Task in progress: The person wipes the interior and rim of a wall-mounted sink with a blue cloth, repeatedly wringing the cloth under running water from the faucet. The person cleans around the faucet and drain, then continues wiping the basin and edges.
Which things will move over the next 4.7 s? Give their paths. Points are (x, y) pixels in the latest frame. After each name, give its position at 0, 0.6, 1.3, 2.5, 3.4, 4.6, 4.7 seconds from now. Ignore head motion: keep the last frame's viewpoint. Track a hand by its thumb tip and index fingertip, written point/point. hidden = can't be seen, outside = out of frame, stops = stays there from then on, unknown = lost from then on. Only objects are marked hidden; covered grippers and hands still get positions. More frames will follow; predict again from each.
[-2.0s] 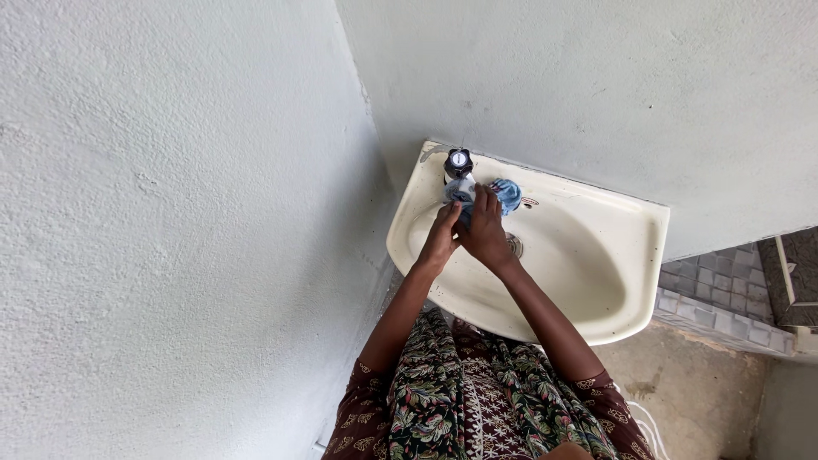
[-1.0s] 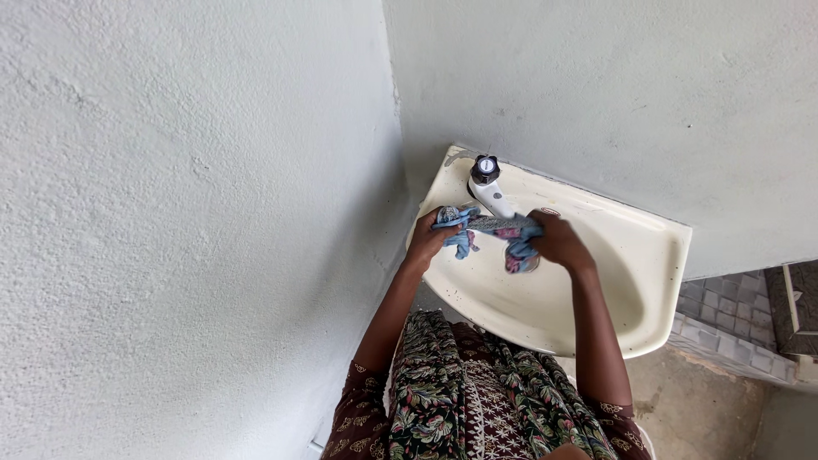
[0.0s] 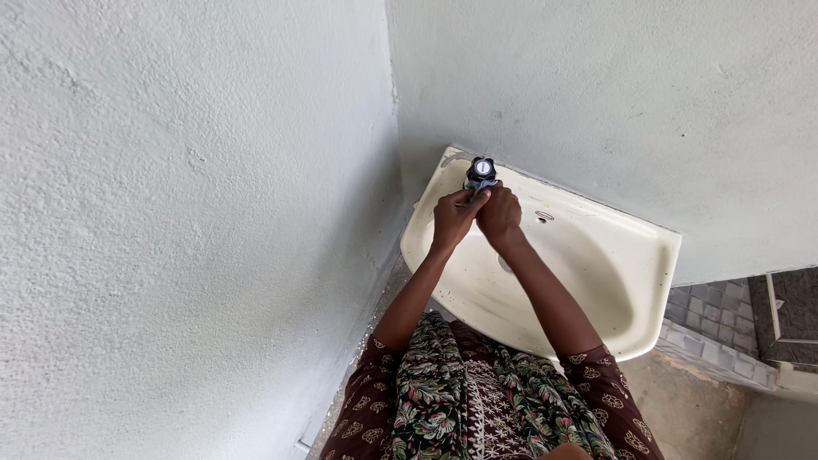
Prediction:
blue cloth: (481, 189) (488, 196) (482, 194) (486, 192) (499, 224) (516, 232) (530, 224)
left hand: (484, 196)/(481, 200) (502, 208)/(486, 195) (489, 222)/(486, 206) (491, 208)/(487, 207) (493, 202)/(496, 187) (508, 211)/(525, 195) (517, 209)/(532, 195)
right hand: (480, 209)/(491, 200) (483, 213)/(493, 210) (492, 208)/(501, 200) (487, 213)/(501, 204) (484, 211)/(493, 209) (497, 219)/(505, 215) (510, 216)/(527, 205)

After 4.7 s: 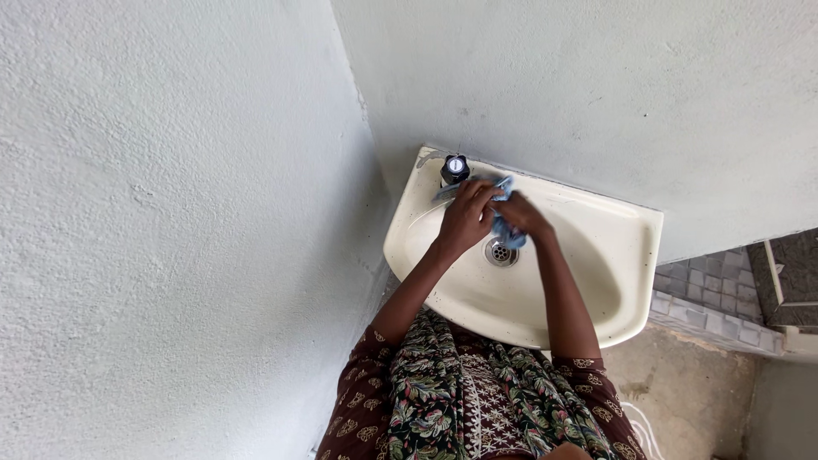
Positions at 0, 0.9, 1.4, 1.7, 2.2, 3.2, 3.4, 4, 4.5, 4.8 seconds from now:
blue cloth: (504, 217) (507, 175) (583, 207) (623, 216) (626, 285) (612, 290) (604, 300) (435, 266) (427, 199) (427, 157)
left hand: (487, 205)/(499, 189) (520, 186)/(516, 175) (610, 214)/(621, 193) (651, 238)/(676, 215) (627, 312)/(651, 302) (626, 324)/(640, 310) (613, 339)/(628, 326) (426, 291)/(439, 283) (405, 210)/(416, 195) (419, 170)/(426, 156)
right hand: (484, 212)/(500, 198) (526, 199)/(524, 178) (626, 214)/(626, 203) (676, 229)/(675, 222) (652, 313)/(652, 308) (652, 322)/(657, 307) (635, 342)/(633, 330) (452, 295)/(449, 286) (418, 232)/(416, 206) (417, 192)/(425, 162)

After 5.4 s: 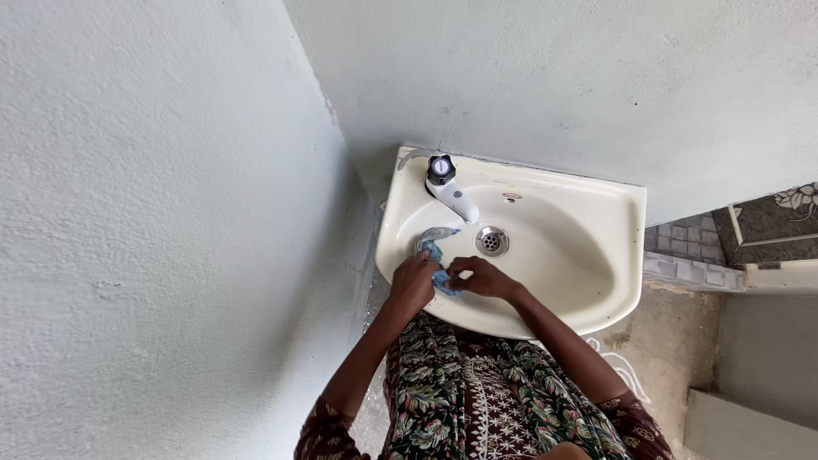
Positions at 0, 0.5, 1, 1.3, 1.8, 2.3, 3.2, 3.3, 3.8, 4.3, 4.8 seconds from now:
blue cloth: (435, 256) (500, 227) (457, 256) (458, 225) (526, 257) (465, 274) (447, 283) (427, 276) (503, 301) (506, 305) (454, 296)
left hand: (425, 278)/(434, 269) (507, 235)/(508, 229) (450, 272)/(449, 270) (442, 245)/(441, 239) (500, 261)/(504, 255) (445, 269)/(447, 271) (435, 296)/(427, 292) (411, 283)/(411, 277) (482, 316)/(484, 302) (478, 317)/(487, 308) (438, 301)/(448, 291)
right hand: (449, 286)/(451, 282) (531, 233)/(523, 219) (481, 271)/(479, 268) (467, 237)/(457, 230) (539, 266)/(535, 264) (458, 295)/(456, 291) (445, 296)/(438, 272) (425, 299)/(419, 265) (507, 318)/(504, 301) (505, 313)/(503, 299) (460, 311)/(464, 295)

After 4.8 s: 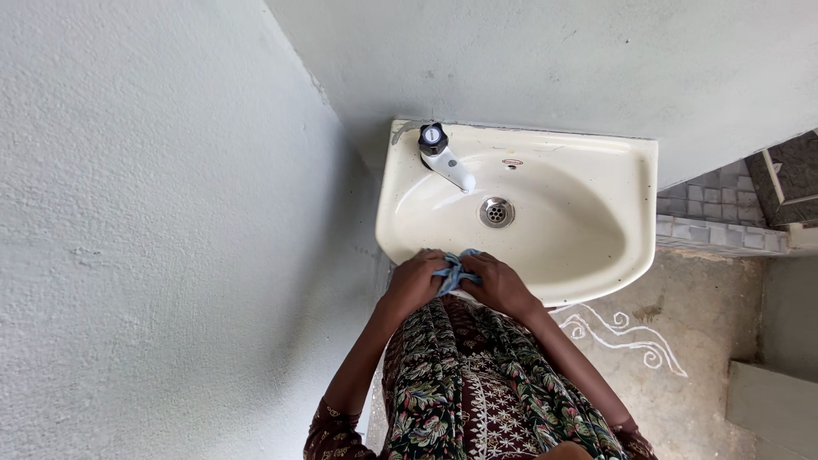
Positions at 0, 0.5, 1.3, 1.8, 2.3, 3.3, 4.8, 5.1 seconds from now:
blue cloth: (454, 270) (604, 272) (615, 227) (566, 274) (438, 241) (423, 207) (476, 269) (548, 284)
left hand: (438, 276)/(449, 265) (575, 283)/(583, 275) (595, 259)/(599, 245) (529, 287)/(542, 281) (414, 244)/(425, 239) (404, 223)/(410, 197) (452, 280)/(460, 264) (521, 295)/(524, 284)
right hand: (459, 284)/(463, 267) (611, 281)/(615, 266) (624, 229)/(636, 180) (569, 281)/(575, 264) (439, 256)/(445, 250) (431, 243)/(422, 219) (479, 288)/(481, 282) (557, 295)/(555, 284)

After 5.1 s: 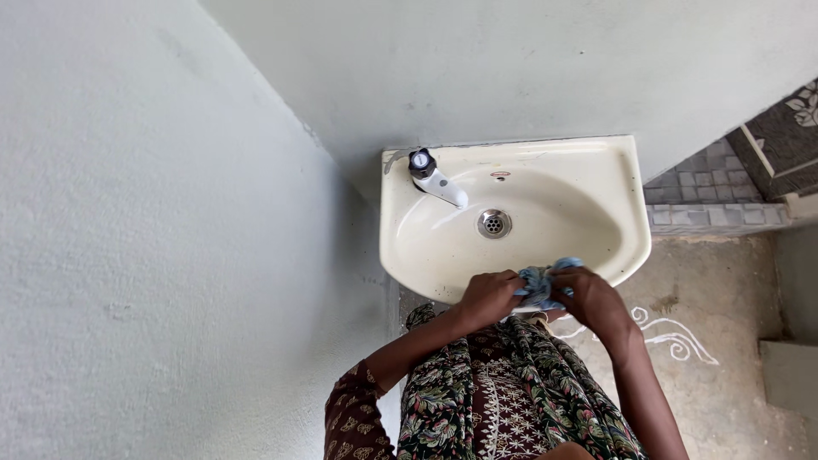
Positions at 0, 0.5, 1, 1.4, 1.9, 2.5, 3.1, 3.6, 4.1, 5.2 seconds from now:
blue cloth: (542, 284) (607, 229) (557, 161) (497, 144) (473, 164) (504, 145) (500, 153) (529, 146) (516, 234) (479, 234)
left hand: (518, 299)/(520, 287) (582, 247)/(587, 237) (524, 186)/(530, 181) (470, 183)/(469, 162) (371, 367)/(369, 363) (371, 392)/(375, 394) (371, 390)/(380, 401) (365, 352)/(372, 372) (521, 255)/(513, 236) (482, 272)/(477, 272)
right hand: (552, 294)/(548, 284) (615, 240)/(610, 223) (555, 179)/(548, 164) (476, 190)/(469, 162) (488, 169)/(466, 160) (514, 160)/(501, 140) (516, 151)/(494, 148) (538, 156)/(536, 144) (530, 231)/(526, 222) (487, 271)/(479, 253)

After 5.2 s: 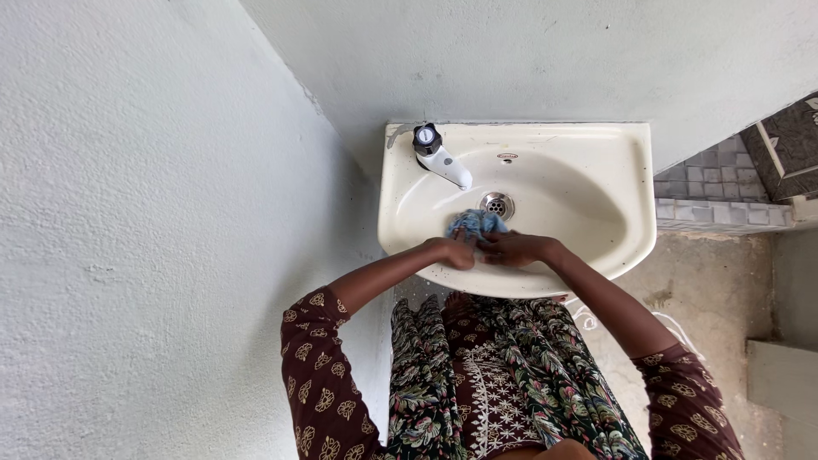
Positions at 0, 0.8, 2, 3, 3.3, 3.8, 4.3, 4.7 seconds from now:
blue cloth: (477, 226) (504, 179) (467, 257) (564, 267) (465, 273) (491, 280) (610, 271) (642, 230)
left hand: (478, 265)/(472, 265) (512, 232)/(490, 189) (458, 267)/(458, 258) (542, 291)/(545, 276) (446, 298)/(457, 285) (475, 292)/(484, 291) (580, 284)/(599, 272) (624, 236)/(628, 235)
right hand: (483, 264)/(476, 245) (532, 211)/(519, 187) (466, 273)/(465, 254) (570, 281)/(567, 266) (468, 284)/(467, 274) (495, 292)/(494, 281) (610, 282)/(617, 269) (645, 237)/(654, 224)

